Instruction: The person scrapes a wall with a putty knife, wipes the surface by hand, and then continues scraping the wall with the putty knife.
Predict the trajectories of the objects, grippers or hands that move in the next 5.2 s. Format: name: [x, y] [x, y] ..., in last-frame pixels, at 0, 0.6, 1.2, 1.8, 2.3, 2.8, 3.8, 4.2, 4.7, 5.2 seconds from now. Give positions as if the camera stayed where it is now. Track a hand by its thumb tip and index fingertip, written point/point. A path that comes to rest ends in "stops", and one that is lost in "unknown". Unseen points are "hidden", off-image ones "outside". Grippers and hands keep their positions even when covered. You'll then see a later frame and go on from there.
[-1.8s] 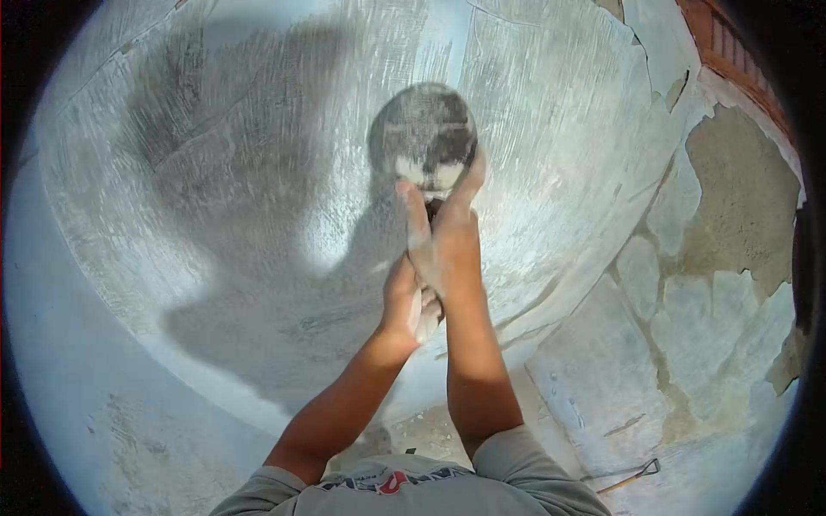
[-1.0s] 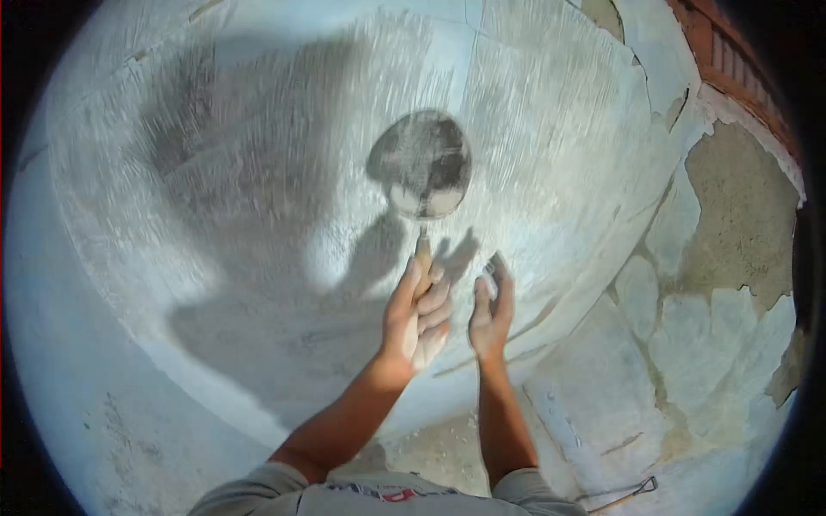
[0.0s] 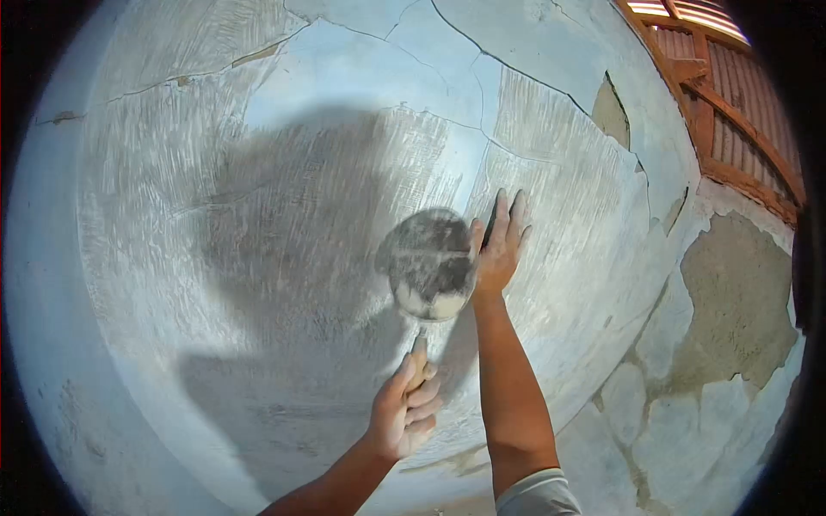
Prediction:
oval metal trowel with wooden handle (putty knife): [431, 277] [442, 250] [422, 291] [440, 247] [446, 232] [446, 225] [443, 268] [455, 255] [439, 275] [436, 280]
left hand: [406, 356]/[431, 374] [414, 331]/[441, 352] [393, 363]/[422, 385] [409, 330]/[442, 342] [420, 314]/[450, 328] [419, 302]/[451, 324] [423, 337]/[447, 363] [434, 324]/[456, 350] [417, 347]/[440, 369] [413, 351]/[435, 375]
right hand: [478, 218]/[504, 191] [479, 226]/[502, 197] [478, 228]/[501, 199] [479, 231]/[500, 203] [477, 233]/[500, 202] [477, 231]/[500, 204] [463, 237]/[498, 204] [456, 241]/[502, 205] [466, 232]/[501, 203] [469, 234]/[501, 204]

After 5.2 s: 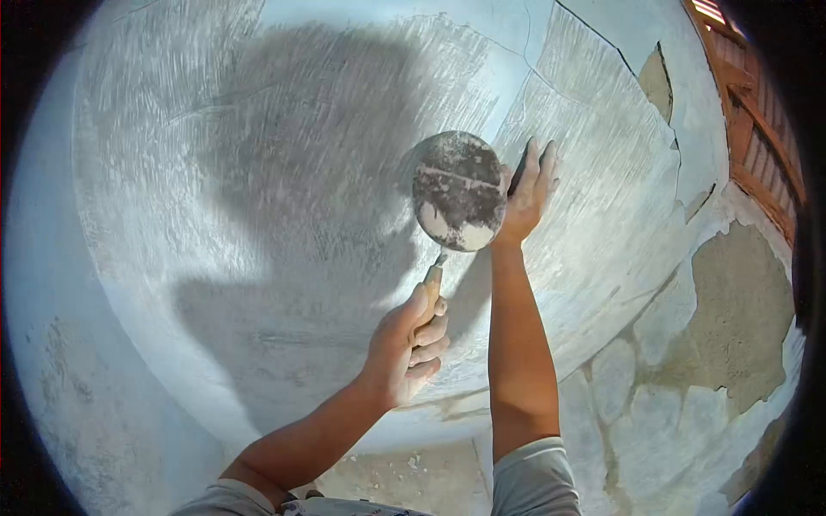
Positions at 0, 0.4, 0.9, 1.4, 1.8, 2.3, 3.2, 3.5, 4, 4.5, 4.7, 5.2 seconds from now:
oval metal trowel with wooden handle (putty knife): [458, 204] [462, 198] [462, 203] [474, 176] [476, 175] [495, 152] [499, 158] [500, 156] [486, 178] [484, 179] [499, 162] [493, 198]
left hand: [422, 282]/[442, 312] [429, 274]/[446, 308] [427, 271]/[446, 306] [428, 257]/[455, 287] [435, 255]/[458, 280] [453, 232]/[473, 261] [465, 240]/[479, 273] [464, 232]/[479, 263] [455, 255]/[470, 282] [450, 253]/[459, 285] [467, 232]/[473, 266] [460, 270]/[470, 302]
right hand: [496, 164]/[535, 140] [498, 166]/[533, 142] [510, 167]/[535, 141] [508, 169]/[534, 144] [509, 170]/[535, 144] [508, 172]/[534, 145] [499, 170]/[535, 145] [487, 174]/[535, 144] [506, 176]/[535, 147] [508, 176]/[536, 149] [512, 177]/[542, 153] [503, 175]/[536, 155]

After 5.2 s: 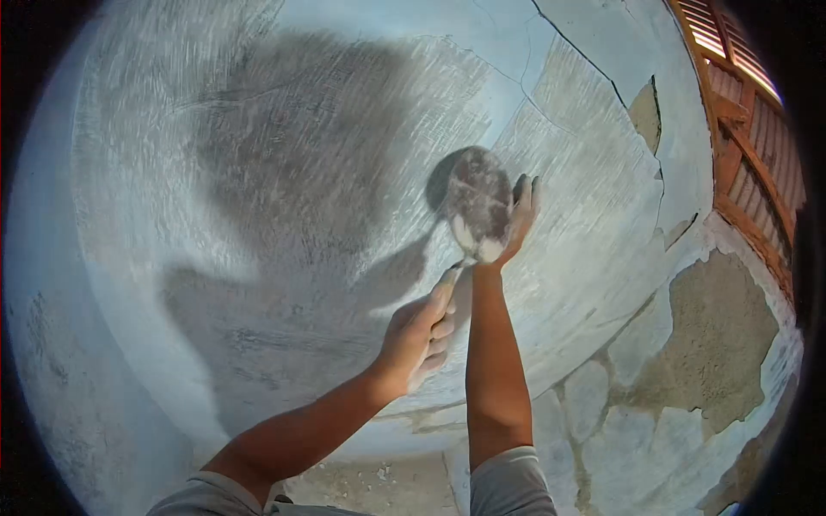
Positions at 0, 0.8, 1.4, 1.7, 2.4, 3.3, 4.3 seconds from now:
oval metal trowel with wooden handle (putty knife): [479, 217] [489, 208] [351, 350] [336, 378] [338, 392] [305, 369] [370, 391]
left hand: [443, 283]/[450, 313] [451, 278]/[460, 307] [329, 414]/[334, 436] [306, 426]/[316, 434] [279, 418]/[284, 443] [240, 397]/[250, 419] [285, 317]/[287, 306]
right hand: [490, 196]/[523, 178] [496, 205]/[523, 182] [392, 500]/[398, 492] [393, 503]/[400, 502] [294, 455]/[344, 428] [230, 413]/[296, 397] [312, 424]/[363, 413]

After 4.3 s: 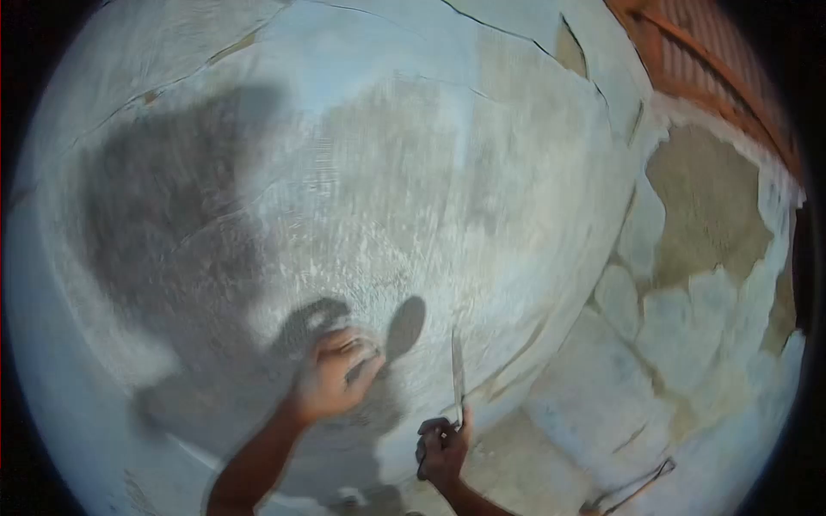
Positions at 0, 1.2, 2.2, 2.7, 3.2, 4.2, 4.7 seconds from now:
oval metal trowel with wooden handle (putty knife): [460, 381] [477, 296] [491, 197] [498, 176] [497, 188] [491, 211] [484, 231]
left hand: [382, 362]/[378, 352] [330, 91]/[351, 51] [266, 186]/[270, 141] [298, 189]/[295, 148] [295, 191]/[293, 151] [297, 197]/[295, 154] unknown
right hand: [430, 430]/[463, 401] [488, 338]/[496, 303] [489, 226]/[529, 203] [495, 199]/[540, 175] [494, 213]/[539, 191] [484, 243]/[533, 212] [479, 263]/[525, 229]

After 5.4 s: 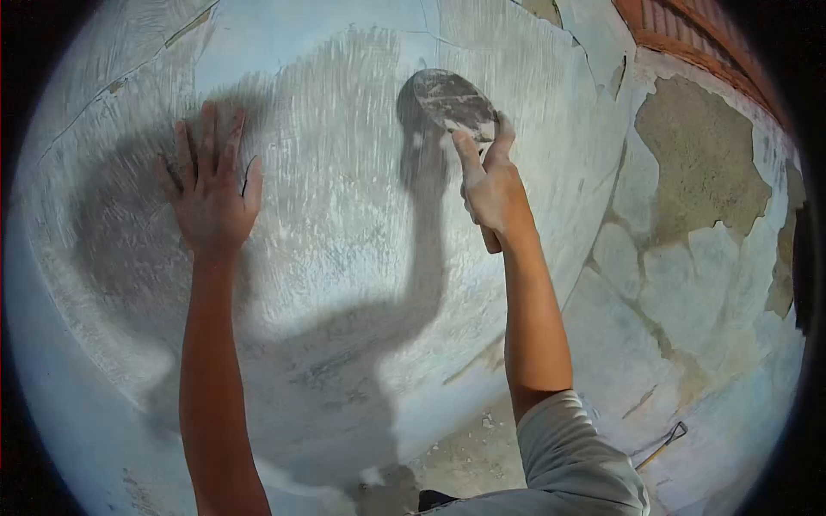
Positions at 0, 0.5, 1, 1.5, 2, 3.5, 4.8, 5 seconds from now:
oval metal trowel with wooden handle (putty knife): [461, 114] [456, 111] [455, 150] [454, 170] [457, 184] [463, 149] [466, 165] [470, 115]
right hand: [460, 143]/[510, 128] [459, 135]/[504, 123] [458, 182]/[498, 161] [457, 200]/[496, 180] [458, 212]/[499, 184] [467, 180]/[506, 156] [463, 196]/[512, 164] [466, 146]/[511, 128]

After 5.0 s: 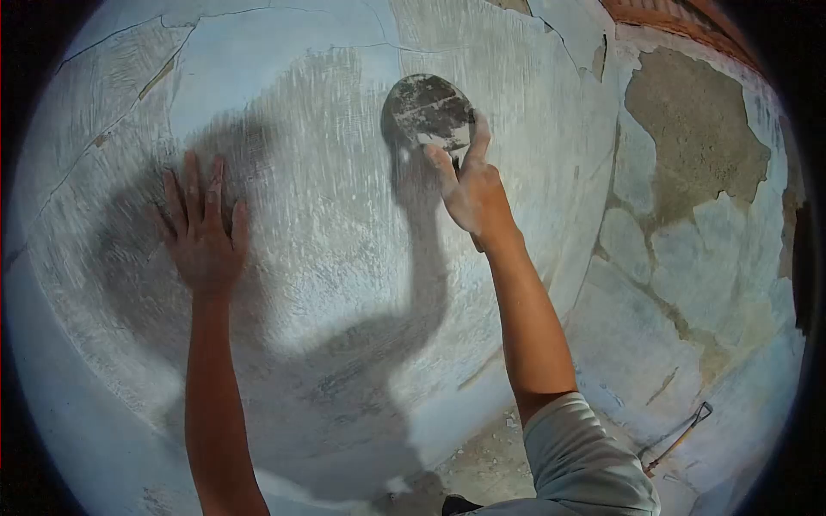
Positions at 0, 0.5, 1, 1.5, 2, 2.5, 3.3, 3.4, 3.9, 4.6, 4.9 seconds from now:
oval metal trowel with wooden handle (putty knife): [436, 120] [434, 134] [434, 134] [432, 147] [431, 136] [431, 144] [430, 125] [429, 131] [428, 112] [432, 120] [427, 72]
right hand: [434, 153]/[481, 127] [433, 167]/[485, 131] [433, 162]/[482, 128] [435, 173]/[477, 144] [437, 156]/[479, 146] [436, 168]/[479, 153] [432, 140]/[481, 120] [432, 149]/[479, 125] [430, 136]/[477, 117] [436, 135]/[481, 117] [425, 89]/[473, 94]

